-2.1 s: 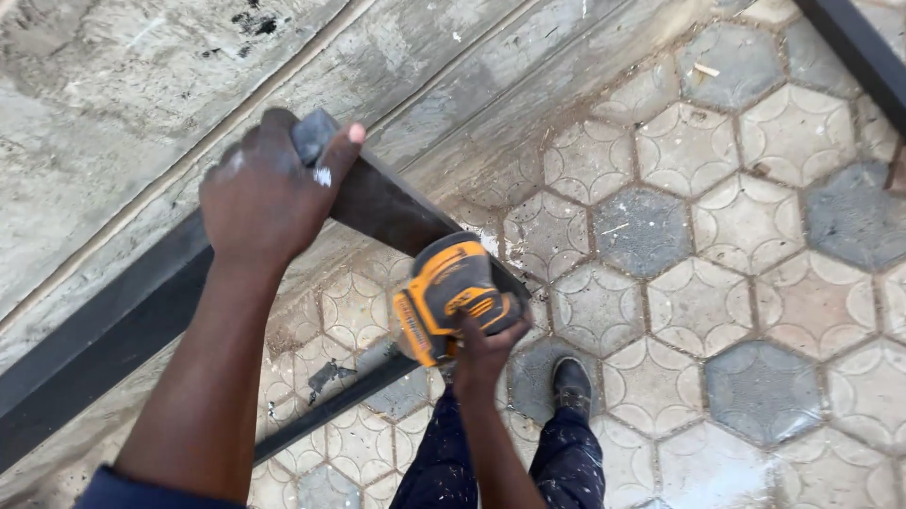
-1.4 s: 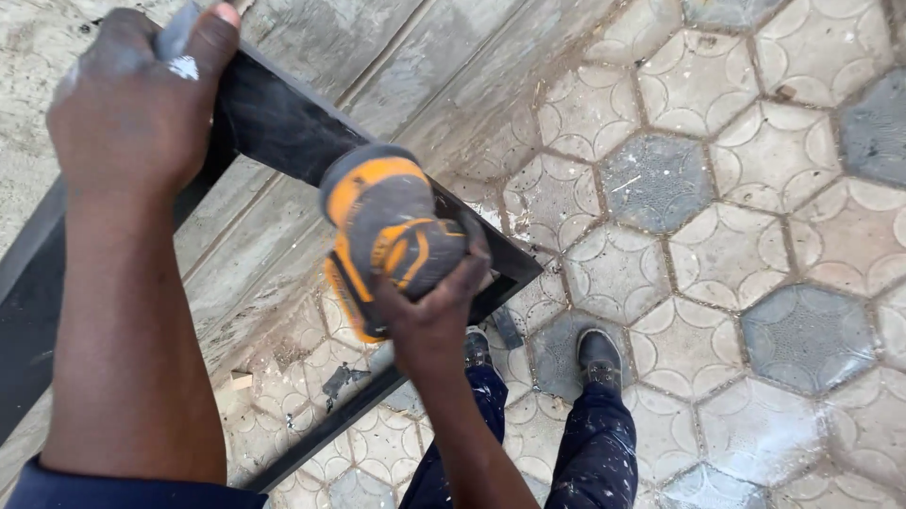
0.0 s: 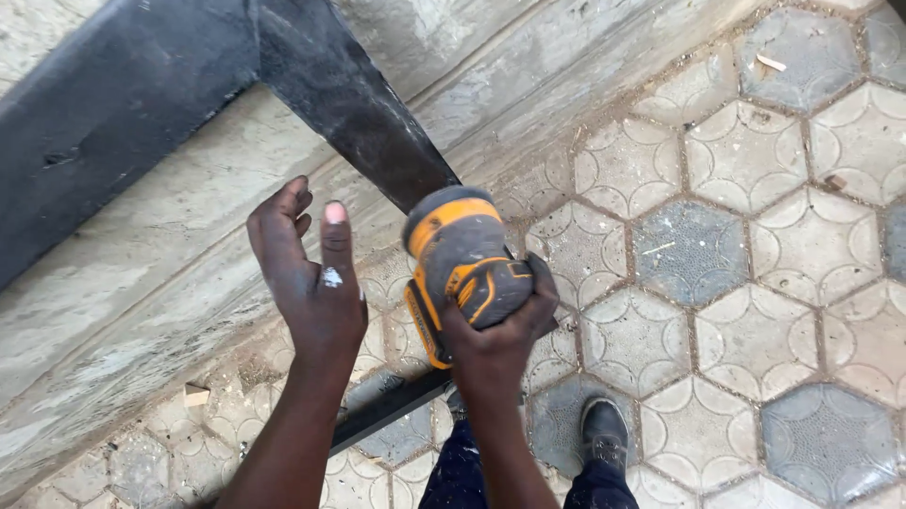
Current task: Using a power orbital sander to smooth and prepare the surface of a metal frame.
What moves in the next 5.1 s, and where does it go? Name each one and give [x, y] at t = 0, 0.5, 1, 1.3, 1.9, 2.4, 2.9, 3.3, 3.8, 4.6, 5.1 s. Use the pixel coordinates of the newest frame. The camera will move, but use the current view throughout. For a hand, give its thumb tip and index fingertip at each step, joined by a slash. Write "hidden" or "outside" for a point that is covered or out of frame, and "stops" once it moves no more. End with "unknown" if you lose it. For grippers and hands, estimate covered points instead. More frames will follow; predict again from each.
orange and grey orbital sander: [460, 269] [535, 316] [527, 293] [549, 321] [543, 360] [568, 350] [591, 281] [581, 290] [598, 310] stops
black rectangular metal frame: [290, 78] [290, 78] [290, 78] [290, 78] [290, 78] [290, 78] [502, 229] [500, 260] [488, 284] stops
left hand: [334, 214]/[302, 182] [482, 295]/[461, 284] [495, 295]/[471, 279] [531, 326]/[517, 334] [544, 361]/[519, 369] [567, 357]/[548, 369] [545, 321]/[533, 312] [549, 311]/[530, 308] [594, 318]/[587, 339] [597, 306]/[609, 327] [599, 317]/[612, 328]
right hand: [447, 293]/[542, 253] [538, 326]/[592, 319] [523, 314]/[587, 302] [559, 326]/[598, 329] [558, 363]/[571, 383] [576, 346]/[603, 362] [603, 273]/[607, 238] [586, 281]/[587, 257] [600, 298]/[602, 281] stops

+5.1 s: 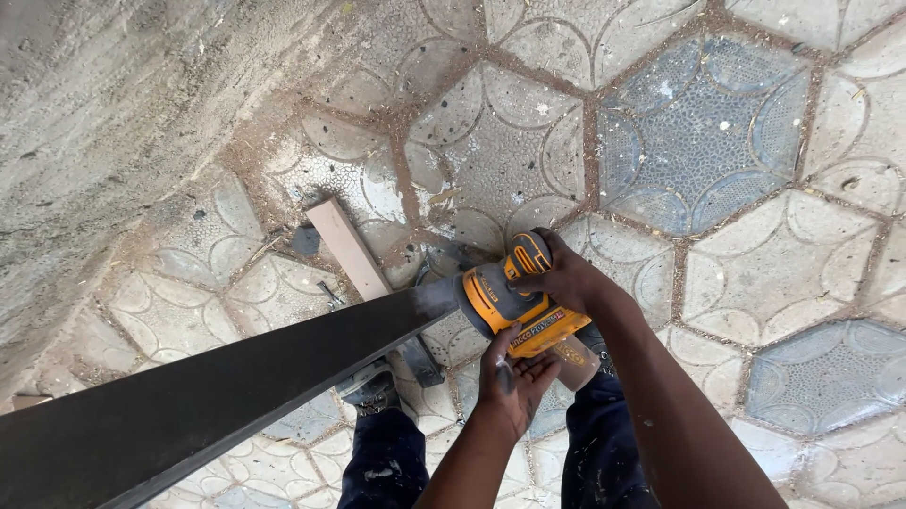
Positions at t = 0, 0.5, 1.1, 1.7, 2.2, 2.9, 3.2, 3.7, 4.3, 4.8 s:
orange and grey orbital sander: [518, 300] [470, 327] [538, 309] [498, 301] [144, 434] hidden hidden hidden hidden hidden
black rectangular metal frame: [234, 389] [234, 389] [234, 389] [234, 389] [234, 389] hidden outside outside hidden hidden
left hand: [512, 326]/[538, 332] [487, 446]/[491, 383] [531, 336]/[562, 344] [497, 342]/[526, 339] outside/[299, 481] unknown
right hand: [514, 283]/[531, 234] [479, 324]/[485, 222] [533, 294]/[546, 250] [497, 288]/[508, 228] outside/[107, 113] unknown

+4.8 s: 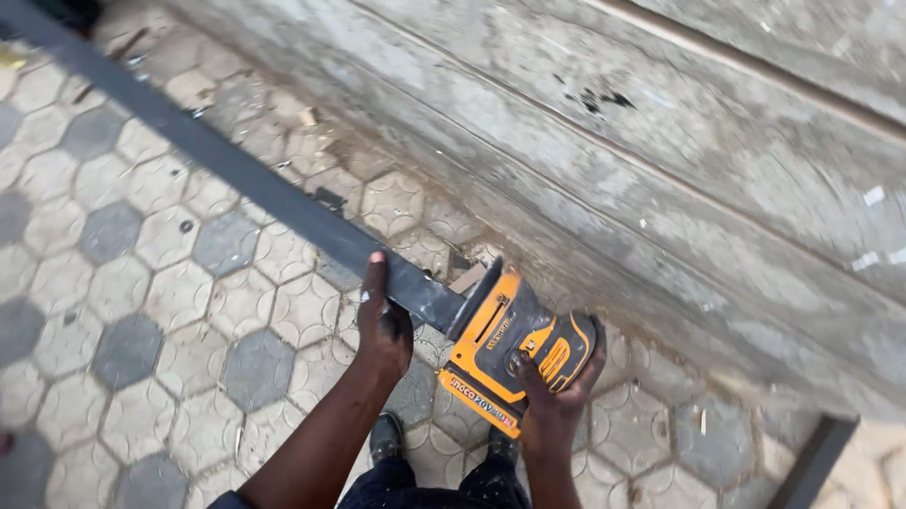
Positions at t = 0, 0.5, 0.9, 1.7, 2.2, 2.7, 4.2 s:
orange and grey orbital sander: [518, 351] [526, 335] [331, 314] [467, 305] [358, 320] [399, 379] [346, 316]
black rectangular metal frame: [269, 191] [245, 194] [262, 174] [241, 238] [259, 310] [250, 358] [278, 269]
left hand: [374, 260]/[396, 259] [345, 324]/[346, 314] [310, 339]/[374, 288] [277, 324]/[303, 311] [263, 375]/[271, 369] [227, 403]/[251, 402] [264, 400]/[300, 345]
right hand: [519, 358]/[591, 321] [525, 350]/[577, 262] [325, 341]/[306, 258] [474, 313]/[460, 217] [356, 318]/[336, 248] [392, 377]/[387, 310] [354, 329]/[282, 243]

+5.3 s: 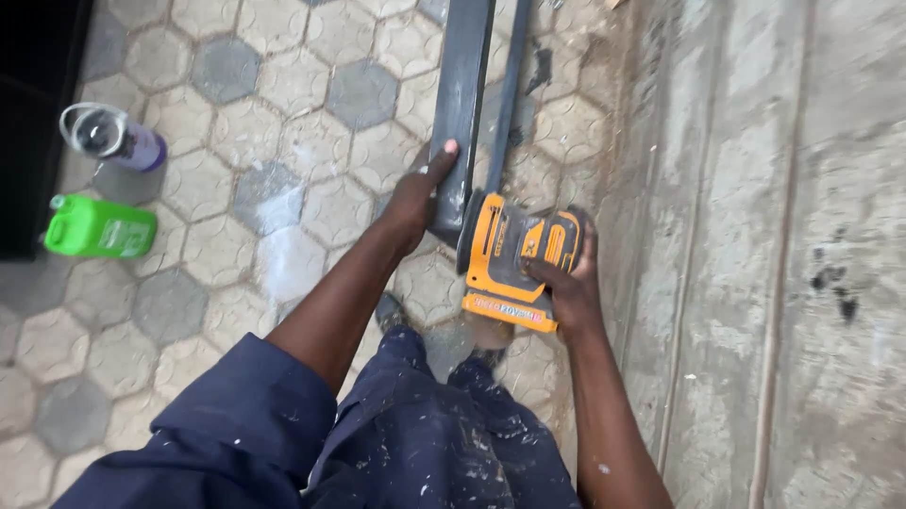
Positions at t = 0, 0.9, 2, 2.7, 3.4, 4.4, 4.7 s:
orange and grey orbital sander: [518, 260] [366, 199] [374, 197] [434, 161] [516, 48] outside outside
black rectangular metal frame: [462, 85] [316, 72] [263, 68] outside outside outside outside
left hand: [459, 148]/[450, 144] [295, 118]/[311, 136] [235, 112]/[247, 142] [333, 3]/[347, 27] outside outside outside
right hand: [523, 263]/[578, 219] [356, 189]/[418, 153] [360, 191]/[412, 173] [445, 150]/[492, 119] [527, 25]/outside outside outside

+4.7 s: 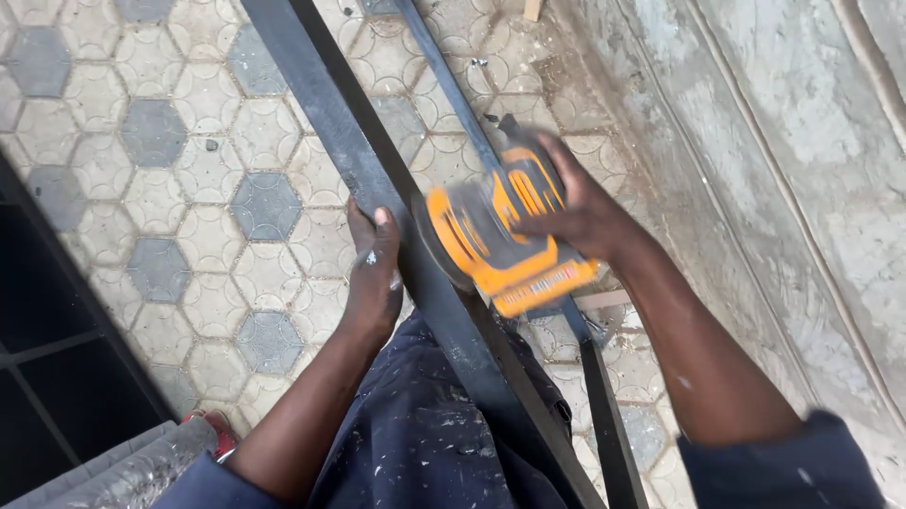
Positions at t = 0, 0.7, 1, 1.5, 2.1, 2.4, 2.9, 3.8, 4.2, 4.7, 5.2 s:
orange and grey orbital sander: [504, 233] [542, 320] [496, 250] [437, 136] outside [345, 76] outside outside outside outside outside
black rectangular metal frame: [368, 170] [346, 175] [243, 108] outside outside outside outside outside outside outside outside
left hand: [382, 206]/[351, 193] [331, 142]/[322, 131] [301, 158]/[307, 133] [278, 115]/[304, 128] outside outside outside outside outside outside outside
right hand: [512, 234]/[522, 135] [551, 320]/[555, 223] [496, 242]/[513, 153] [431, 125]/[469, 55] outside [343, 47]/[390, 6] outside outside outside outside outside

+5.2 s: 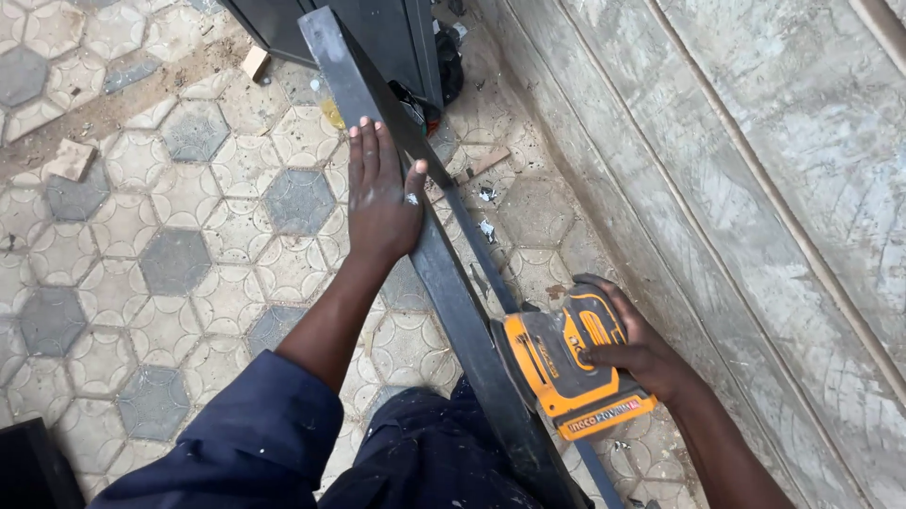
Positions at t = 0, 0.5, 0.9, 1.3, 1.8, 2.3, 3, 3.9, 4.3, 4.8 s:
orange and grey orbital sander: [575, 362] [515, 273] [409, 184] [354, 84] [341, 4] [362, 29] [357, 60] outside outside outside
black rectangular metal frame: [460, 311] [402, 223] [283, 127] [285, 110] [305, 80] [306, 62] [244, 53] [241, 33] stops
left hand: [423, 158]/[382, 125] [370, 67]/[334, 35] [250, 12]/[279, 18] [248, 32]/[275, 32] [262, 37]/[297, 44] [266, 23]/[303, 32] [236, 18]/[278, 26] outside outside outside
right hand: [582, 357]/[579, 281] [520, 261]/[527, 201] [407, 164]/[434, 119] [348, 71]/[379, 30] outside [365, 14]/outside [350, 41]/[377, 4] outside outside outside

